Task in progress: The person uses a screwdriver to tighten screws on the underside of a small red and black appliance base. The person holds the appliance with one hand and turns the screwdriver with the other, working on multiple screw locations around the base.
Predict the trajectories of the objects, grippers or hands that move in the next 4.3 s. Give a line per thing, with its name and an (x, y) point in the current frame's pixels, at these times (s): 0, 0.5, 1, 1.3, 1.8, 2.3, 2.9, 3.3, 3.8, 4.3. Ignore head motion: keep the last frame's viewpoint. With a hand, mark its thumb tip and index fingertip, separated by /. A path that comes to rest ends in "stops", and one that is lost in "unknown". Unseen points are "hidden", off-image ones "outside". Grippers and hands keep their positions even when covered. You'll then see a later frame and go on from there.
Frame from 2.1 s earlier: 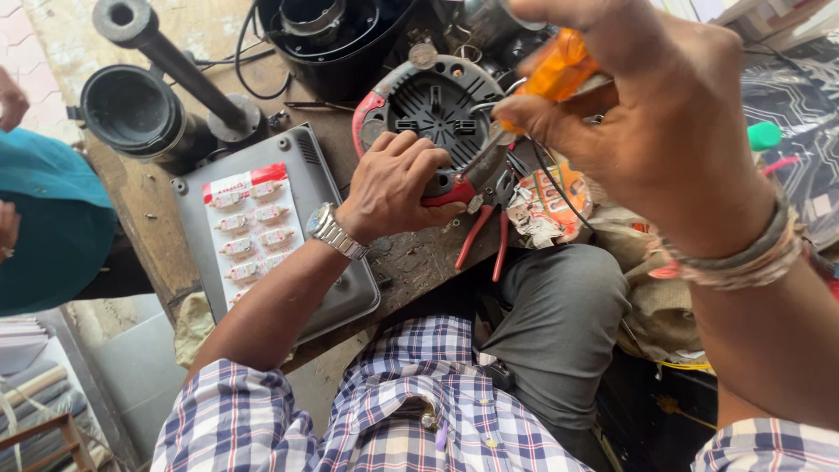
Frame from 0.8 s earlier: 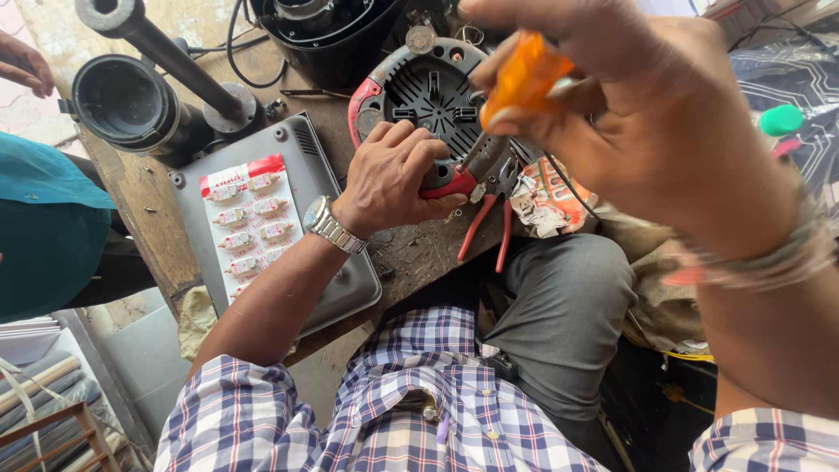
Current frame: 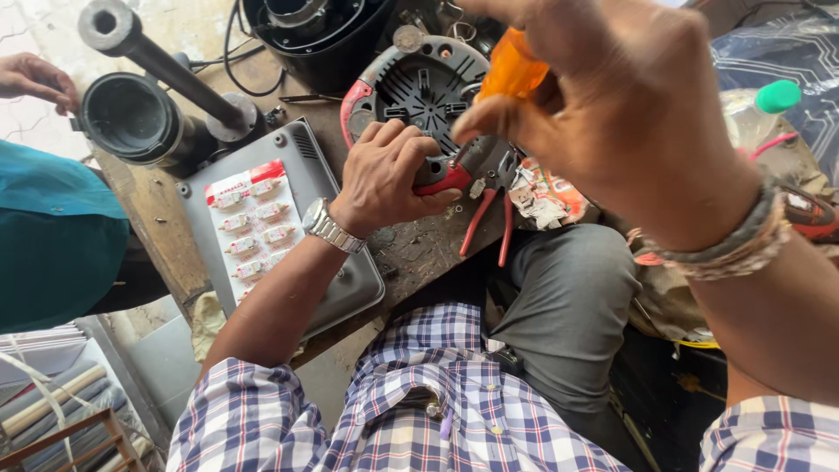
orange-handled screwdriver: (503, 81) (504, 83) (490, 83) (493, 84) (498, 73) (476, 88) (474, 69) (482, 61) (488, 69) (474, 65)
right hand: (493, 125)/(511, 14) (472, 124)/(476, 16) (462, 147)/(460, 31) (458, 152)/(452, 37) (458, 93)/outside (443, 115)/outside (466, 101)/outside (482, 77)/(483, 3) (487, 92)/(481, 26) (458, 94)/(483, 17)

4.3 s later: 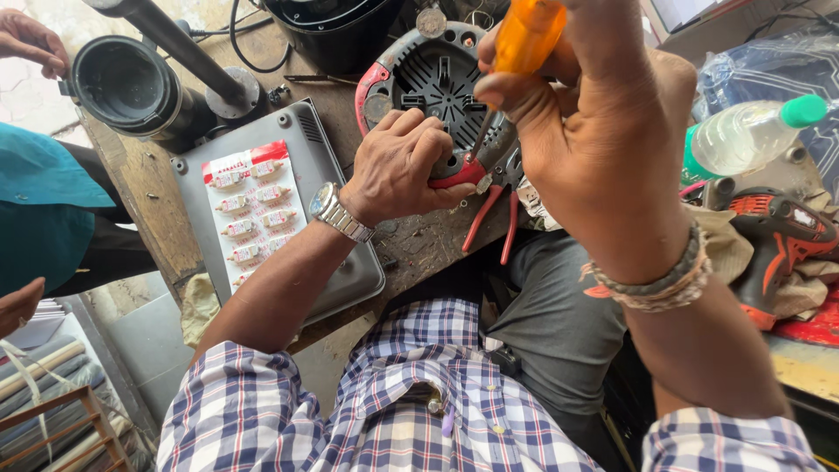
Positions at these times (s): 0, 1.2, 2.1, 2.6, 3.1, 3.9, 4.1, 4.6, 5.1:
orange-handled screwdriver: (519, 55) (581, 156) (514, 194) (565, 126) (485, 262) (565, 195) (557, 174) (581, 160) (491, 213)
red and black appliance base: (442, 100) (442, 100) (442, 100) (432, 100) (456, 114) (457, 106) (463, 110) (476, 104) (487, 100)
left hand: (470, 192)/(440, 151) (421, 225)/(421, 226) (353, 27)/(356, 26) (358, 144)/(360, 136) (452, 225)/(462, 219) (432, 191)/(413, 104) (494, 197)/(456, 136) (427, 39)/(409, 16) (437, 114)/(449, 74)
right hand: (496, 85)/(539, 3) (569, 157)/(629, 125) (482, 190)/(512, 179) (521, 125)/(546, 107) (469, 241)/(468, 219) (526, 178)/(534, 166) (519, 157)/(529, 144) (542, 150)/(546, 147) (481, 196)/(486, 182)

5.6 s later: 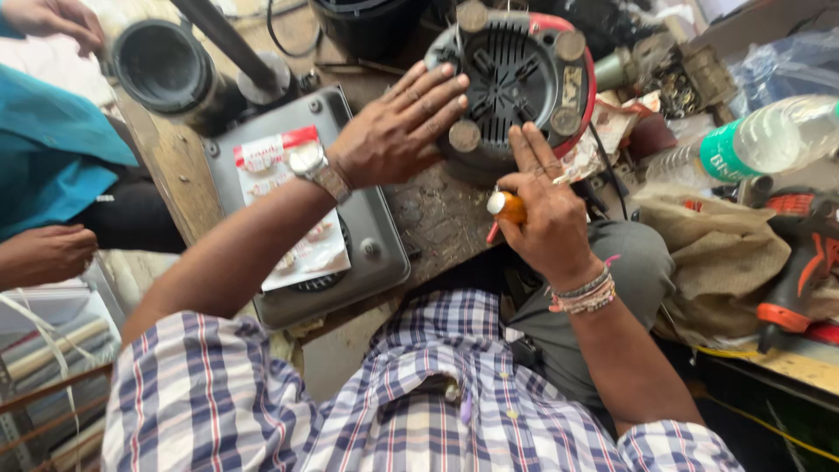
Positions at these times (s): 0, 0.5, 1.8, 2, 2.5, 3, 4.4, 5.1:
orange-handled screwdriver: (509, 207) (515, 197) (607, 158) (604, 154) (611, 157) (559, 181) (545, 162) (538, 159)
left hand: (444, 164)/(470, 97) (498, 33)/outside (497, 148)/(505, 117) (523, 193)/(508, 138) (531, 178)/(502, 146) stops
right hand: (499, 201)/(505, 187) (499, 196)/(505, 180) (541, 148)/(551, 137) (541, 146)/(554, 135) (553, 144)/(558, 133) (537, 157)/(542, 145) (530, 159)/(540, 141) (512, 150)/(546, 150)

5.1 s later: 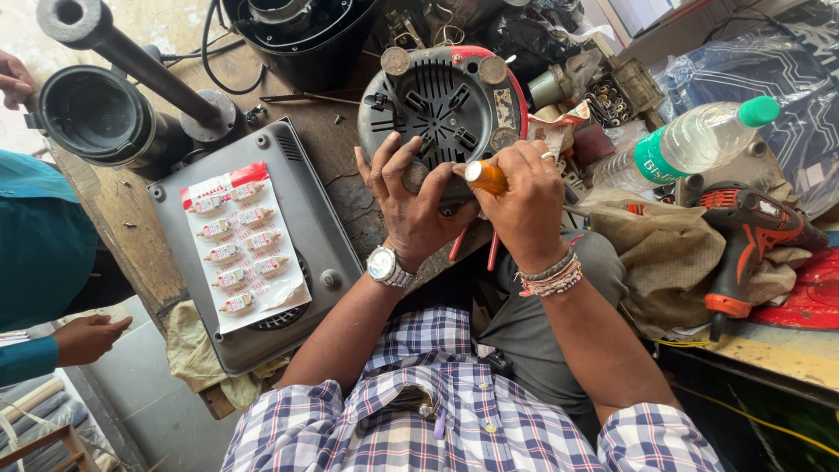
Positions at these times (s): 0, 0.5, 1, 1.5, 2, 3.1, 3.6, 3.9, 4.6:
orange-handled screwdriver: (486, 177) (502, 179) (496, 178) (493, 176) (484, 174) (500, 175) (496, 172) (492, 172) (588, 142)
right hand: (461, 171)/(492, 168) (473, 177)/(475, 154) (480, 185)/(484, 161) (471, 169)/(485, 161) (460, 166)/(483, 161) (475, 174)/(477, 152) (470, 171)/(479, 155) (467, 169)/(479, 156) (569, 148)/(581, 97)

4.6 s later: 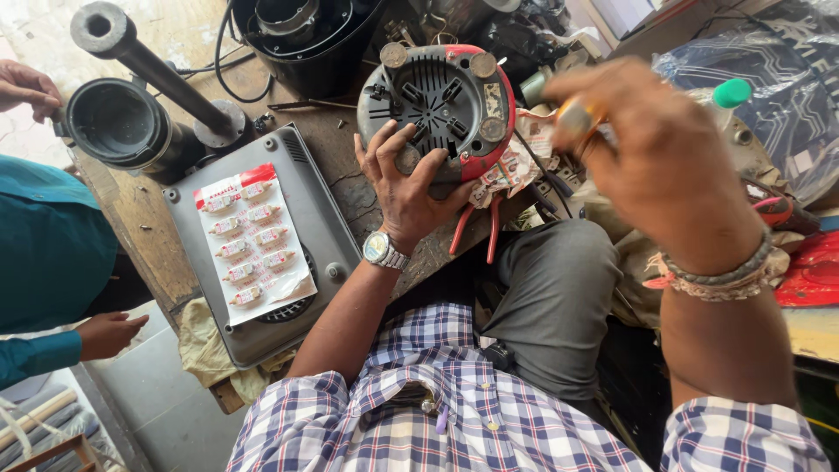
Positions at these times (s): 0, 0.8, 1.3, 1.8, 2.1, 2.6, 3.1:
orange-handled screwdriver: (572, 125) (578, 85) (578, 86) (569, 82) (527, 65) (513, 54) (523, 42)
right hand: (555, 133)/(562, 81) (581, 98)/(651, 35) (588, 97)/(655, 29) (558, 88)/outside (504, 82)/outside (482, 87)/outside (483, 72)/outside

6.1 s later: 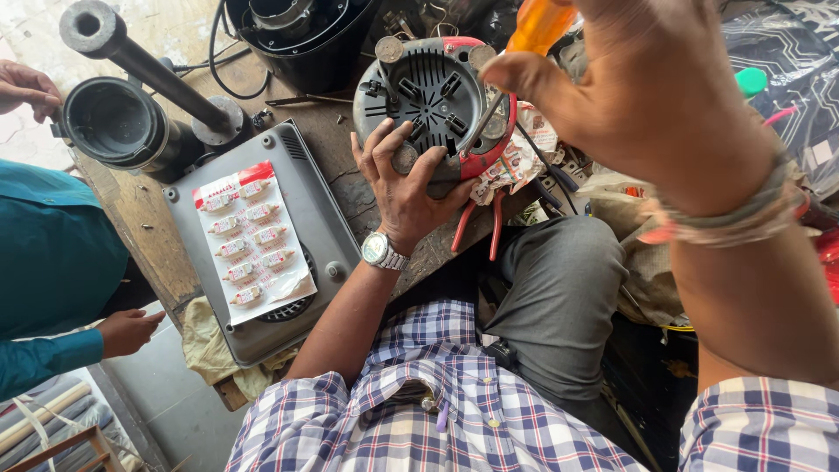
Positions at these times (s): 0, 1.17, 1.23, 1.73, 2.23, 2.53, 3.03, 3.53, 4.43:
orange-handled screwdriver: (527, 45) (527, 46) (531, 49) (516, 48) (521, 49) (505, 54) (541, 55) (527, 46) (547, 52)
right hand: (503, 82)/(541, 1) (490, 83)/outside (490, 74)/outside (486, 80)/outside (499, 76)/(526, 0) (482, 84)/outside (525, 72)/(566, 25) (529, 73)/(552, 36) (513, 89)/(557, 15)

